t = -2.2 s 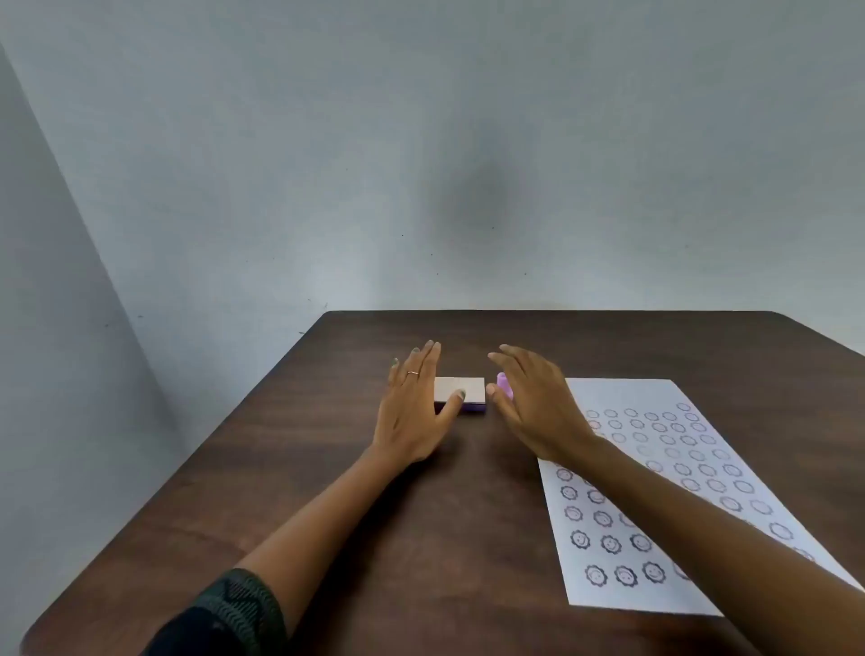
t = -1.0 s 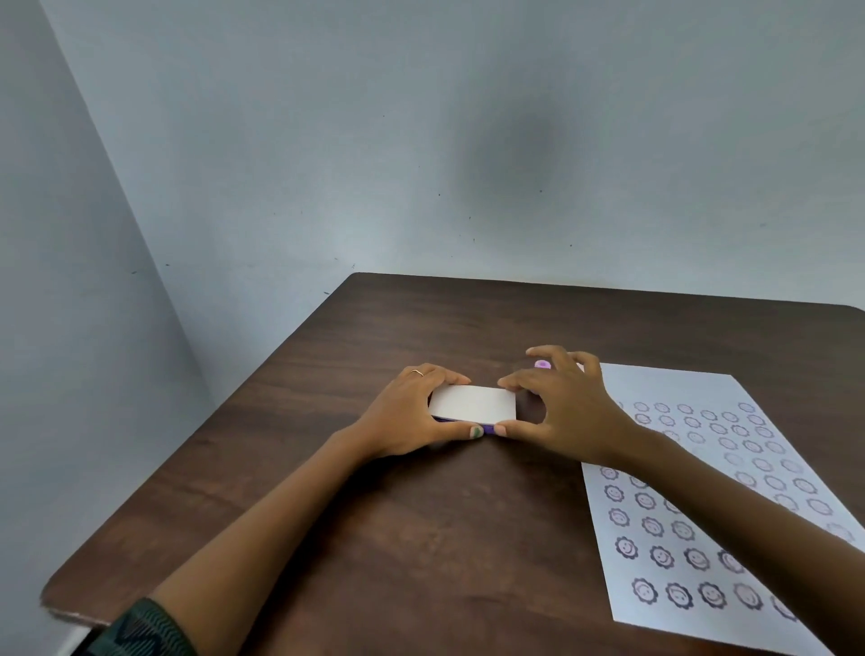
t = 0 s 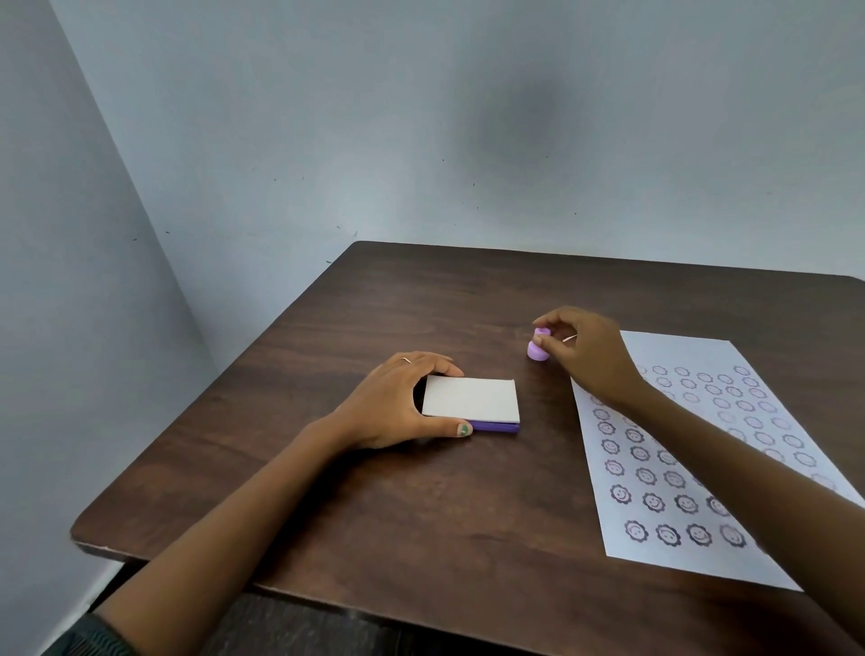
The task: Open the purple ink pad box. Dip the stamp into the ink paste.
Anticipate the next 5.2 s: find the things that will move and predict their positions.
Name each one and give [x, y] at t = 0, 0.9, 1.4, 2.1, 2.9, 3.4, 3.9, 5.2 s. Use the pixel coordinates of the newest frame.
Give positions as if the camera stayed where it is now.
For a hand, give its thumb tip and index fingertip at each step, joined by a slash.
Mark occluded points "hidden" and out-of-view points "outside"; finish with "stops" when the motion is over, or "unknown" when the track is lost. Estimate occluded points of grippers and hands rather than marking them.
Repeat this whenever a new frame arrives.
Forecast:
purple ink pad box with white lid: [470, 403] [471, 403] [470, 402] [472, 387] [472, 391] [473, 393] [503, 391] [503, 391]
small pink stamp: [539, 345] [552, 404] [552, 404] [552, 404] [552, 404] [552, 404] [580, 370] [621, 343]
left hand: [469, 426]/[464, 375] [467, 426]/[463, 372] [467, 426]/[463, 371] [472, 423]/[434, 315] [466, 425]/[460, 373] [468, 426]/[465, 372] [554, 387]/[539, 352] [577, 397]/[579, 371]
right hand: [538, 333]/[537, 322] [536, 368]/[541, 349] [487, 410]/[478, 375] [497, 323]/[494, 331] [494, 331]/[489, 335] [523, 373]/[522, 368] [586, 354]/[578, 368] [623, 336]/[620, 330]

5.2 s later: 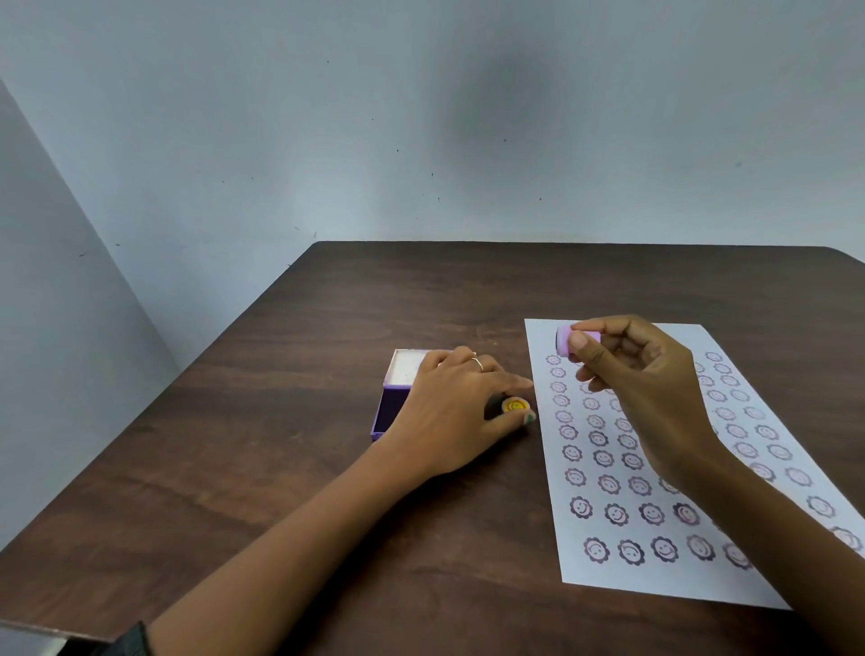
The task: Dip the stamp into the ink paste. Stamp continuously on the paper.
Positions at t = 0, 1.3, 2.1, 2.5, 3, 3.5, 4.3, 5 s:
purple ink pad box with white lid: [397, 392] [415, 417] [407, 415] [409, 414] [410, 416] [411, 406] [429, 401] [428, 400]
small pink stamp: [574, 341] [388, 410] [389, 413] [388, 411] [389, 412] [391, 413] [435, 338] [689, 294]
left hand: [533, 402]/[538, 372] [387, 438]/[398, 379] [387, 439]/[397, 378] [386, 438]/[397, 379] [387, 438]/[398, 379] [387, 437]/[396, 379] [387, 437]/[399, 378] [405, 342]/[411, 328]
right hand: [576, 334]/[575, 326] [386, 409]/[370, 389] [385, 416]/[372, 400] [385, 410]/[373, 395] [387, 411]/[375, 394] [391, 406]/[379, 393] [449, 339]/[434, 327] [716, 294]/[705, 280]

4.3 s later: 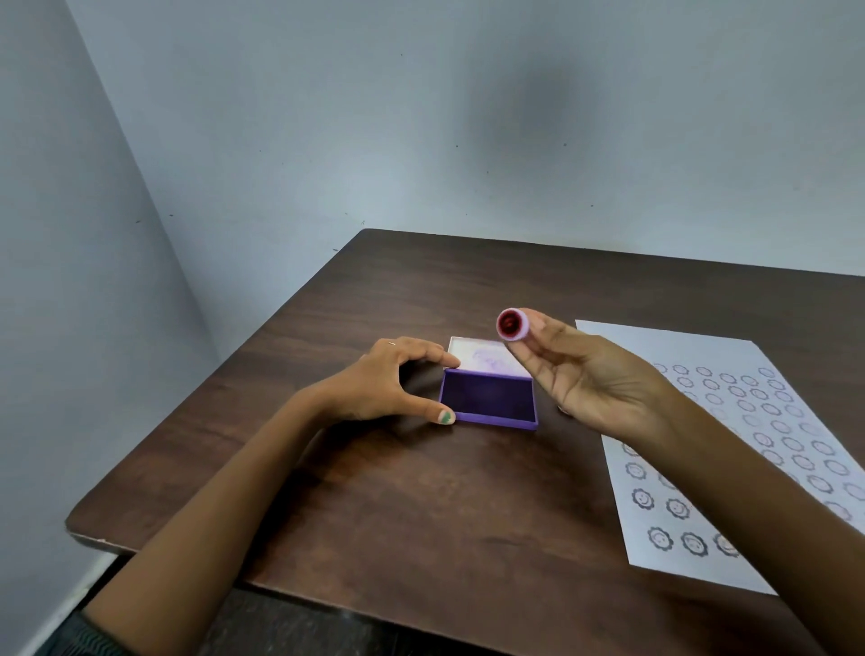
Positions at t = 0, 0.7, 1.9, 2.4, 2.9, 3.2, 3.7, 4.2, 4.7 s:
small pink stamp: [514, 325] [764, 306] [785, 374] [762, 385] [759, 387] stops
left hand: [452, 416]/[461, 362] [475, 328]/[481, 315] [764, 443]/[704, 363] stops
right hand: [531, 326]/[514, 314] [791, 308]/[780, 293] [780, 376]/[775, 349] [763, 384]/[751, 357] [759, 386]/[746, 359] [757, 387]/[745, 360] [750, 392]/[739, 367] [745, 392]/[742, 373] [743, 398]/[741, 376]

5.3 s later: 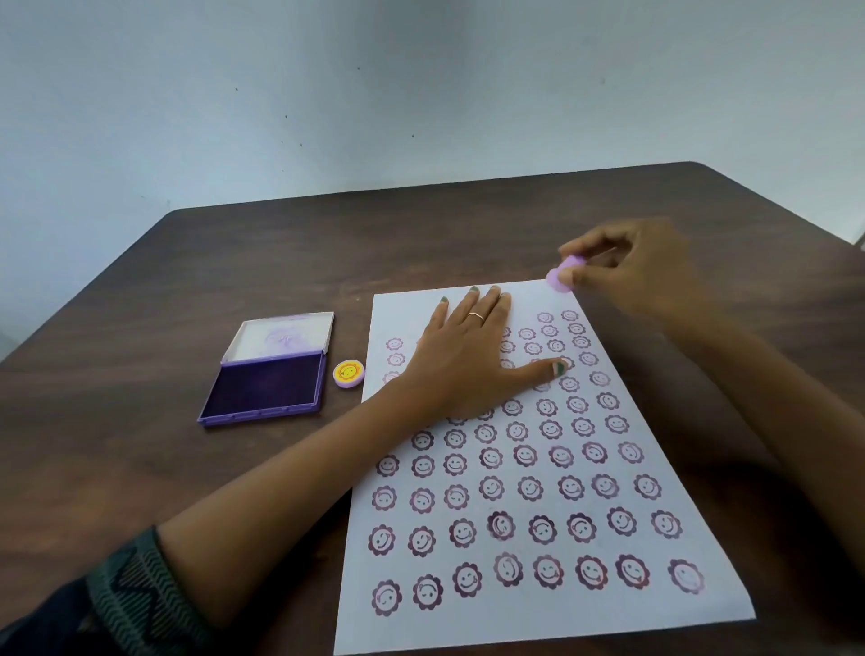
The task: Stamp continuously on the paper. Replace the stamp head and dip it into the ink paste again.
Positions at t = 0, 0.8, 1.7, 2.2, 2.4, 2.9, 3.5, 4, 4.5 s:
small pink stamp: [564, 273] [565, 259] [367, 275] [374, 282] [373, 283] [381, 286] [402, 278] [363, 315] [343, 324]
round stamp cap with yellow smiley: [349, 373] [349, 373] [362, 284] [396, 292] [395, 292] [406, 293] [424, 289] hidden hidden
white paper sheet with smiley prints: [503, 418] [503, 418] [503, 418] [503, 418] [503, 418] [503, 418] [547, 387] stops
left hand: [554, 360]/[510, 289] [391, 340]/[394, 302] [366, 282]/[369, 268] [392, 286]/[398, 269] [390, 288]/[396, 269] [416, 311]/[409, 278] [513, 474]/[501, 337] [443, 421]/[460, 373] [213, 415]/[220, 325]
right hand: [553, 275]/[560, 253] [570, 259]/[575, 240] [417, 275]/[420, 250] [423, 283]/[426, 259] [416, 282]/[423, 259] [417, 291]/[428, 266] [432, 275]/[436, 253] [377, 317]/[372, 298] [301, 302]/[306, 293]

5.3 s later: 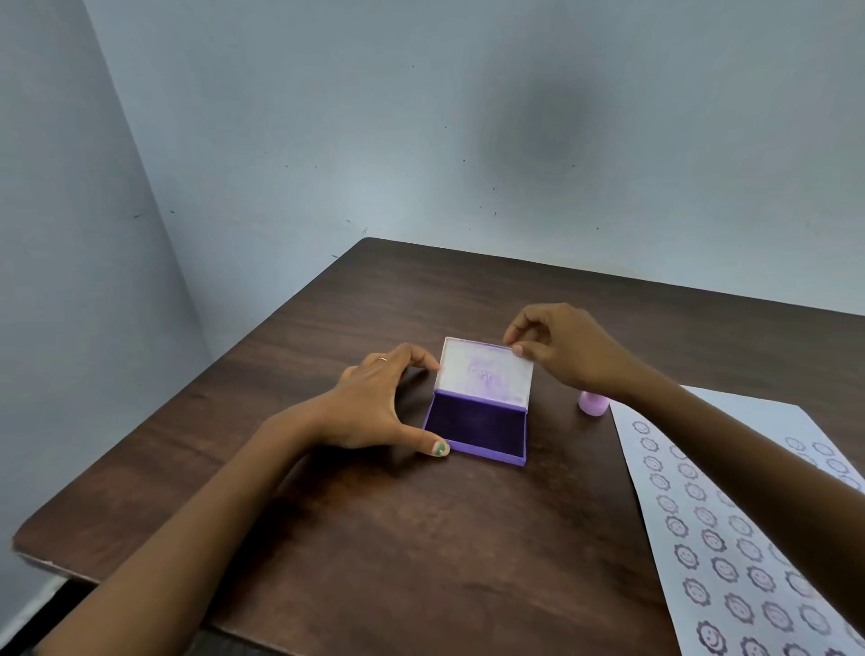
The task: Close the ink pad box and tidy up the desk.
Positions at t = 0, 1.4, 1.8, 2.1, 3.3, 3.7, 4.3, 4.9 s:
purple ink pad box with white lid: [478, 411] [477, 427] [502, 426] [505, 409] [516, 367] stops
small pink stamp: [593, 402] [593, 402] [593, 402] [593, 402] [583, 378] [576, 365] stops
left hand: [447, 448]/[441, 367] [459, 449]/[459, 375] [520, 462]/[529, 389] [540, 469]/[531, 380] [552, 412]/[540, 343] [551, 409]/[539, 342] [552, 401]/[545, 344] [546, 403]/[532, 354]
right hand: [513, 345]/[505, 345] [509, 454]/[497, 421] [539, 443]/[532, 423] [670, 448]/[670, 404] [577, 379]/[575, 357] [568, 363]/[572, 335] [610, 374]/[597, 343] [607, 387]/[607, 353]

